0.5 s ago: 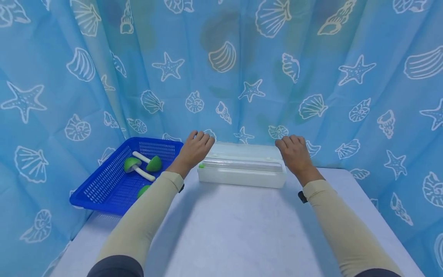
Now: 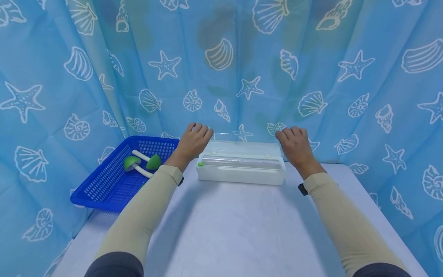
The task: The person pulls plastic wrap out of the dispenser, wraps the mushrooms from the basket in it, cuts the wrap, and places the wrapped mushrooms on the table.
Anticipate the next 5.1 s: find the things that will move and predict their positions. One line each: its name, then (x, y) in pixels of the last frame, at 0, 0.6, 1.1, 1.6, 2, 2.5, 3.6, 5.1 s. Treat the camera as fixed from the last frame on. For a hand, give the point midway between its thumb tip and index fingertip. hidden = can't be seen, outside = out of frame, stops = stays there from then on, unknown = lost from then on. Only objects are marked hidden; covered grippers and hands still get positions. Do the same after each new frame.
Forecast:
clear plastic wrap sheet: (244, 148) (244, 145) (242, 142) (244, 140) (244, 138) (245, 134) (245, 138) (251, 162)
left hand: (212, 133) (210, 127) (208, 120) (208, 113) (207, 109) (207, 103) (199, 105) (205, 147)
right hand: (279, 134) (280, 127) (281, 118) (286, 112) (287, 106) (290, 100) (296, 102) (325, 134)

